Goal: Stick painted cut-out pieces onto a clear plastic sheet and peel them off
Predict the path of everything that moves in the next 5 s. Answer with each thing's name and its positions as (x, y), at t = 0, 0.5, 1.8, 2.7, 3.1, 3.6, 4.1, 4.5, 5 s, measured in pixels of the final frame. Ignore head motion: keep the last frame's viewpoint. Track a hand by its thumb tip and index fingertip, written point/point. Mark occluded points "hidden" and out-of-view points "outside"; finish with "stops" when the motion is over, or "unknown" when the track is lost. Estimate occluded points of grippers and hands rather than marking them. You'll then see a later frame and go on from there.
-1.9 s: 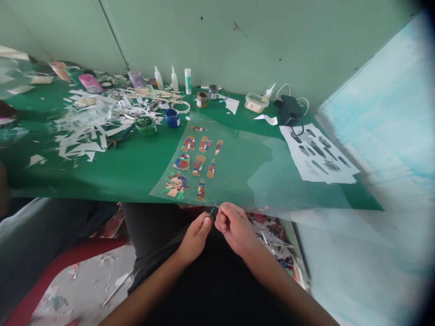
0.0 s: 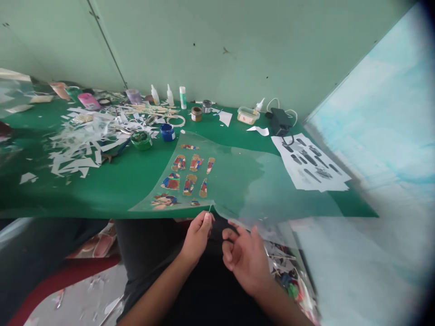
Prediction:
clear plastic sheet with painted cut-outs: (185, 177) (184, 184) (180, 183) (194, 149) (184, 144) (183, 124) (188, 132) (195, 133) (216, 135)
large blank clear plastic sheet: (272, 192) (275, 199) (280, 209) (304, 213) (303, 217) (306, 223) (307, 219) (316, 216) (294, 237)
green craft knife: (209, 211) (211, 212) (208, 201) (217, 190) (214, 190) (215, 178) (210, 157) (219, 149) hidden
left hand: (211, 213)/(212, 225) (210, 216)/(211, 229) (209, 203)/(209, 215) (215, 193)/(215, 207) (214, 192)/(212, 206) (215, 182)/(212, 194) (213, 156)/(212, 166) (224, 152)/(222, 156) (228, 152)/(228, 164)
right hand: (252, 224)/(232, 223) (255, 216)/(236, 220) (241, 234)/(240, 229) (257, 233)/(247, 228) (261, 246)/(250, 239) (278, 258)/(260, 251) (286, 256)/(260, 244) (290, 249)/(270, 241) (295, 269)/(262, 257)

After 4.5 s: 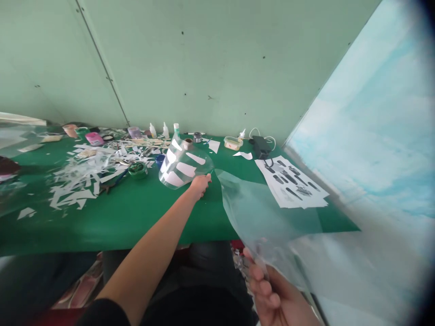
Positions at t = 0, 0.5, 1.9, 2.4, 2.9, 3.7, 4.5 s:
clear plastic sheet with painted cut-outs: (184, 165) (200, 164) stops
large blank clear plastic sheet: (279, 231) (254, 249) (214, 226) (216, 226) (211, 226) (211, 230) (217, 228)
green craft knife: (207, 175) hidden (134, 208) (163, 208) (129, 216) (142, 205) (142, 205)
left hand: (212, 177)/(211, 180) (214, 177)/(215, 188) (156, 207)/(151, 208) (166, 216)/(172, 202) (144, 194)/(164, 199) (158, 254)/(170, 266) (210, 324)/(205, 321)
right hand: (258, 262)/(247, 258) (257, 277)/(238, 273) (233, 257)/(226, 236) (238, 242)/(242, 231) (235, 245)/(240, 233) (231, 246)/(232, 236) (225, 228)/(233, 225)

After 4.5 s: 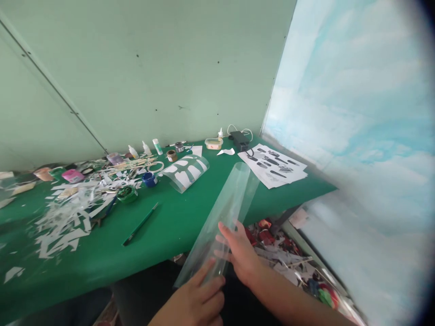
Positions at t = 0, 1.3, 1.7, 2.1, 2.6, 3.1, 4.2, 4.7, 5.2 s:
clear plastic sheet with painted cut-outs: (186, 171) (186, 171) (186, 171) (186, 171) (184, 170) (218, 184) (197, 184) (201, 183) (196, 177)
large blank clear plastic sheet: (219, 226) (297, 161) (298, 159) (293, 154) stops
green craft knife: (141, 225) (141, 225) (141, 225) (141, 225) (141, 225) (141, 225) (141, 225) (148, 214) (154, 214)
right hand: (221, 222)/(230, 218) (293, 151)/(295, 151) (291, 155)/(300, 149) unknown

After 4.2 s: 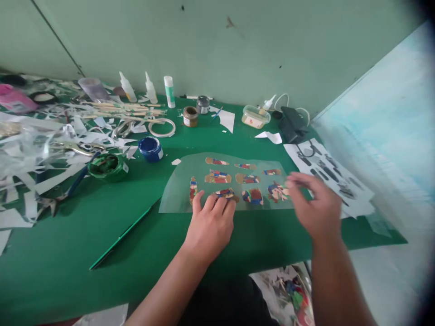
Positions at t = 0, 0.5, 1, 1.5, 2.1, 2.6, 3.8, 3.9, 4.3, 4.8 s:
clear plastic sheet with painted cut-outs: (231, 186) (234, 184) (243, 184) (235, 185) (227, 190) hidden (217, 177) stops
green craft knife: (124, 235) (141, 214) (153, 234) (252, 136) (253, 153) (265, 148) (251, 175) (252, 180) (244, 193) (251, 192)
left hand: (229, 213)/(234, 206) (144, 217)/(132, 208) (153, 215)/(148, 226) (198, 165)/(199, 169) (198, 176)/(202, 181) unknown
right hand: (289, 185)/(289, 176) (241, 208)/(234, 196) (228, 216)/(221, 195) (247, 146)/(243, 134) (240, 150)/(242, 144) (265, 138)/(257, 135) (232, 180)/(237, 180) (228, 184)/(231, 184) (218, 198)/(216, 197) (224, 196)/(222, 197)

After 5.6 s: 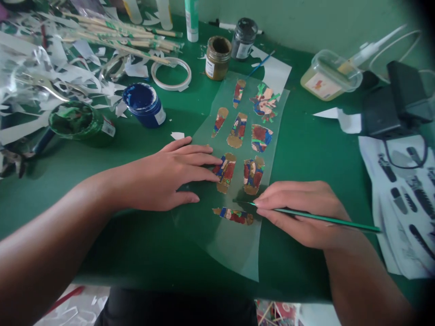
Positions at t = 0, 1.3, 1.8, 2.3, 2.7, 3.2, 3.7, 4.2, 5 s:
clear plastic sheet with painted cut-outs: (236, 168) (236, 168) (236, 168) (236, 168) (241, 140) (238, 141) (239, 142) (238, 165) (238, 165)
green craft knife: (314, 216) (386, 207) (293, 185) (294, 187) (312, 187) (323, 186) (321, 186) (334, 185) (274, 214)
left hand: (196, 196)/(221, 181) (198, 194)/(222, 183) (203, 203)/(223, 195) (195, 241)/(223, 211) (210, 161)/(216, 171) (209, 147)/(213, 158) (211, 155)/(210, 168) (213, 223)/(232, 199) (203, 194)/(221, 170)
right hand: (264, 212)/(260, 214) (310, 195)/(304, 192) (264, 189)/(260, 173) (265, 185)/(260, 168) (279, 170)/(265, 163) (283, 168)/(284, 160) (279, 173)/(286, 158) (294, 169)/(290, 158) (238, 208)/(223, 205)

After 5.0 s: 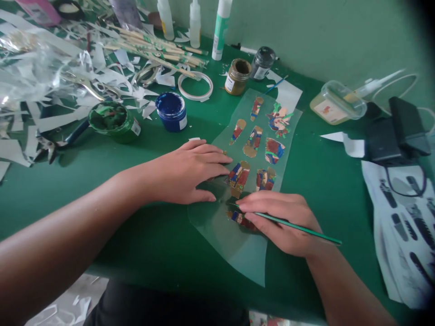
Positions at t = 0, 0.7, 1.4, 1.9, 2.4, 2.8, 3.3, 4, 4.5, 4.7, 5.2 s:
green craft knife: (287, 224) (288, 232) (296, 221) (302, 220) (310, 218) (317, 225) (322, 223) (336, 234) (357, 247) (357, 246) (378, 235)
right hand: (251, 214)/(239, 210) (254, 222)/(240, 220) (257, 213)/(245, 209) (262, 214)/(252, 210) (272, 214)/(262, 210) (276, 220)/(268, 216) (284, 218)/(276, 212) (300, 227)/(295, 222) (315, 233)/(309, 228) (317, 235)/(310, 229) (351, 216)/(340, 198)

